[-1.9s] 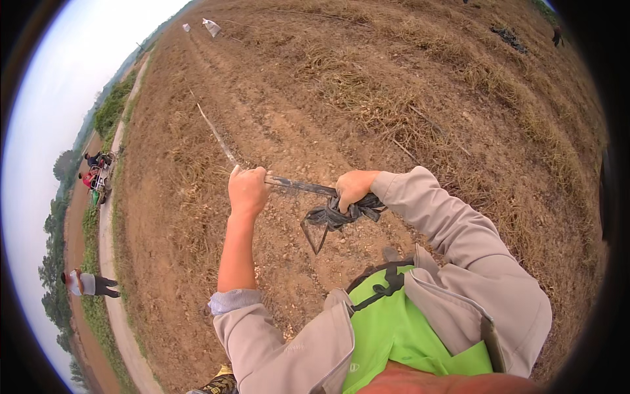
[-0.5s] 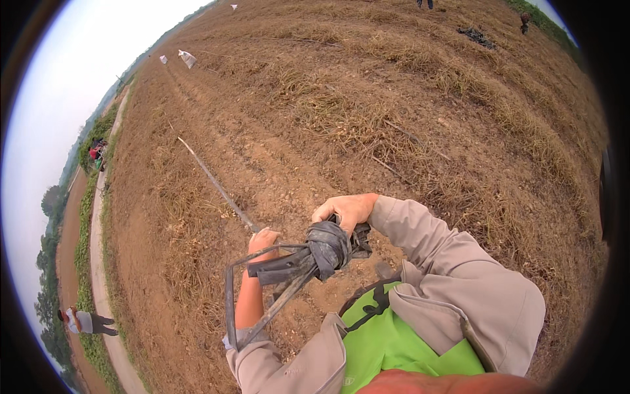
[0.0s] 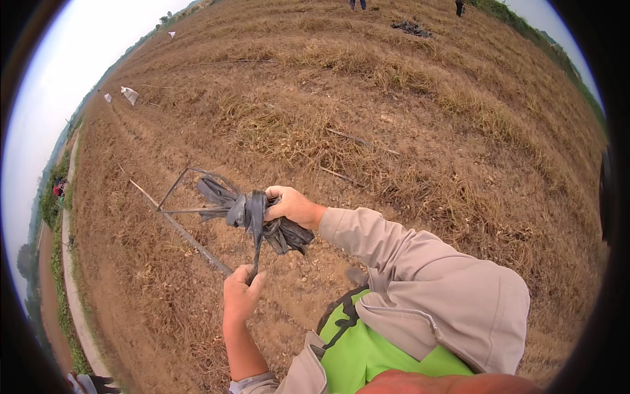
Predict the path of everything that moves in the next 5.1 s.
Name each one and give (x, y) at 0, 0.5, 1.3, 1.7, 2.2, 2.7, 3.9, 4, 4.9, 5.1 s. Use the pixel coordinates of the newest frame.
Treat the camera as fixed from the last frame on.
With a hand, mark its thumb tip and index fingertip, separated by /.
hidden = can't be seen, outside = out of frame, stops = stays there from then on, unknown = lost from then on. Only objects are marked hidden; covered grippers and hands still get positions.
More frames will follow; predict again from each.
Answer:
black irrigation tape bundle: (251, 213) (271, 247) (270, 227) (299, 255) (252, 226) (292, 267) (254, 204) (253, 202) (258, 226) (282, 273)
left hand: (262, 279)/(258, 274) (197, 236)/(193, 236) (228, 255)/(223, 252) (265, 284)/(262, 280) (273, 282)/(265, 284) (225, 274)/(220, 275) (261, 267)/(261, 271) (268, 272)/(269, 274) (272, 274)/(269, 270) (239, 266)/(236, 263)
right hand: (264, 217)/(259, 204) (279, 251)/(276, 239) (270, 230)/(272, 221) (295, 253)/(275, 253) (262, 231)/(261, 219) (293, 258)/(281, 260) (268, 211)/(265, 200) (267, 209)/(262, 198) (274, 226)/(260, 217) (292, 265)/(280, 263)

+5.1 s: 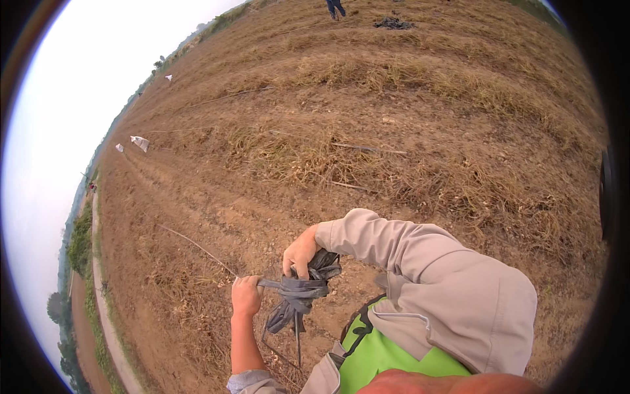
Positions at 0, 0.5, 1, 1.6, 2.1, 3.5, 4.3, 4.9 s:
black irrigation tape bundle: (301, 288) (275, 235) (304, 271) (303, 288) (273, 240) (311, 288) (318, 273) (266, 263)
left hand: (262, 287)/(259, 285) (297, 302)/(294, 303) (263, 286)/(252, 285) (270, 296)/(270, 292) (298, 300)/(295, 298) (269, 291)/(263, 290) (294, 293)/(290, 291) (305, 295)/(308, 293)
right hand: (307, 278)/(297, 279) (284, 235)/(277, 232) (309, 266)/(302, 258) (306, 278)/(295, 283) (283, 239)/(279, 235) (313, 279)/(306, 276) (314, 267)/(307, 270) (272, 255)/(266, 255)

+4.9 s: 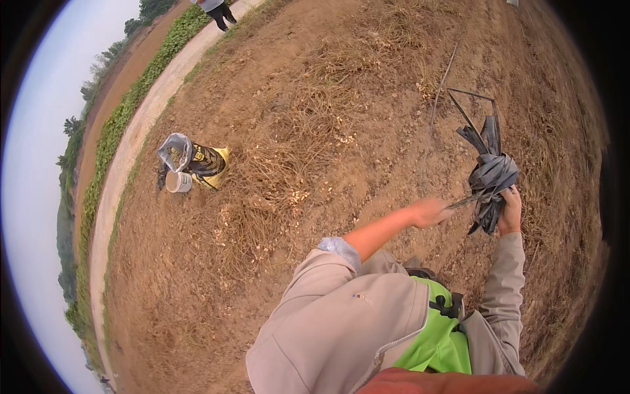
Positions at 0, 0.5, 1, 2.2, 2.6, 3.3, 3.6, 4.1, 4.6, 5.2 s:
black irrigation tape bundle: (492, 176) (452, 223) (500, 179) (468, 201) (488, 200) (473, 202) (463, 203) (488, 176) (456, 206) (501, 176)
left hand: (452, 213)/(449, 213) (438, 170)/(437, 161) (443, 206)/(437, 204) (435, 176)/(441, 174) (458, 149)/(452, 139) (423, 164)/(419, 161) (451, 147)/(449, 135) (437, 188)/(432, 187) (446, 153)/(442, 138) (432, 186)/(429, 185)
right hand: (501, 187)/(497, 176) (461, 224)/(468, 215) (507, 196)/(505, 183) (491, 208)/(484, 197) (485, 204)/(489, 208) (492, 222)/(489, 208) (472, 213)/(473, 204) (494, 196)/(493, 185) (469, 214)/(469, 205) (512, 202)/(511, 190)

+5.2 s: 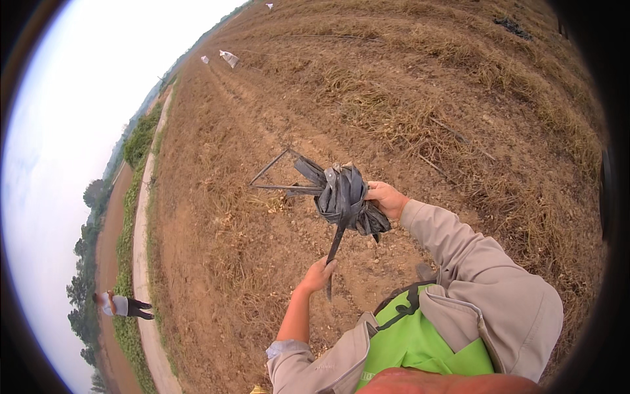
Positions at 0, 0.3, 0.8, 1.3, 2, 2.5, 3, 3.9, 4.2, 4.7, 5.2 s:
black irrigation tape bundle: (341, 195) (361, 249) (340, 196) (334, 229) (317, 255) (311, 256) (307, 267) (305, 273) (304, 275) (298, 281) (301, 276)
left hand: (336, 262)/(336, 262) (308, 240)/(309, 235) (315, 236)/(311, 229) (328, 242)/(320, 230) (287, 270)/(302, 245) (293, 266)/(306, 247) (286, 280)/(295, 263) stops
right hand: (360, 195)/(351, 193) (373, 235)/(365, 234) (353, 199)/(358, 199) (353, 221)/(341, 219) (335, 248)/(326, 250) (326, 250)/(328, 251) (332, 222)/(333, 228) (339, 237)/(333, 233) (326, 240)/(320, 228) (340, 238)/(337, 231) (344, 249)/(343, 249)

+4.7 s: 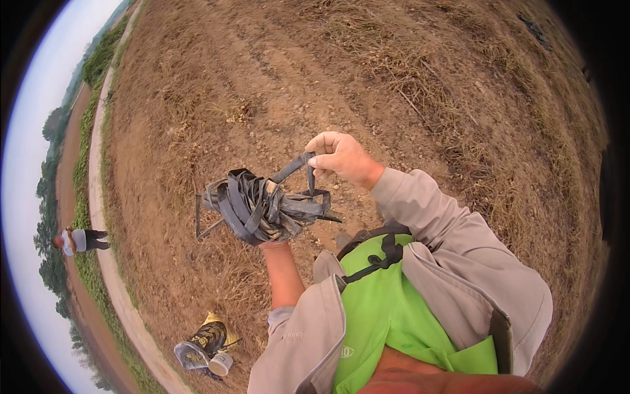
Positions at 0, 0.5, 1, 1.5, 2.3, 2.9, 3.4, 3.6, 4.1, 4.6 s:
black irrigation tape bundle: (255, 207) (259, 200) (267, 189) (262, 189) (264, 187) (259, 182) (262, 174) (266, 176) (265, 180) (267, 184)
left hand: (238, 208)/(247, 188) (242, 205)/(252, 185) (246, 193)/(259, 173) (244, 195)/(256, 174) (246, 196)/(256, 175) (238, 202)/(251, 179) (238, 196)/(252, 173) (240, 197)/(255, 173) (246, 196)/(257, 169) (256, 199)/(260, 179)
right hand: (313, 160)/(309, 151) (316, 175)/(314, 174) (320, 164)/(319, 161) (322, 170)/(316, 165) (309, 189)/(304, 183) (302, 186)/(306, 179) (305, 185)/(301, 176) (305, 188)/(304, 173) (304, 187)/(296, 168) (323, 173)/(308, 163)

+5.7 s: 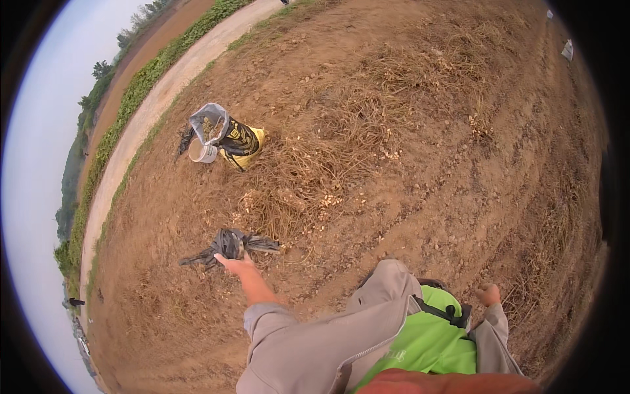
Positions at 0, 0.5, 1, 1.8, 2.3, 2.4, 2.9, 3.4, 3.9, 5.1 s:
black irrigation tape bundle: (229, 245) (176, 188) (176, 188) (176, 188) (176, 188) (176, 188) (176, 188) hidden hidden hidden
bunch of dried peanut vines: (345, 153) (345, 153) (345, 153) (345, 153) (345, 153) (345, 153) (345, 153) (345, 153) (345, 153) (345, 129)
left hand: (219, 253)/(224, 253) (330, 208)/(330, 210) (382, 207)/(377, 203) (382, 169)/(380, 173) (368, 160)/(365, 166) (362, 166)/(360, 172) (360, 168)/(357, 175) (344, 162)/(343, 167) (328, 157)/(326, 160) (341, 142)/(337, 143)
right hand: (476, 293)/(481, 292) (469, 296)/(472, 297) (451, 319)/(450, 321) (503, 244)/(503, 244) (504, 175)/(504, 178) (492, 153)/(493, 156) (448, 108)/(450, 110) (455, 120)/(457, 123) (481, 168)/(485, 171) (431, 137)/(433, 139)

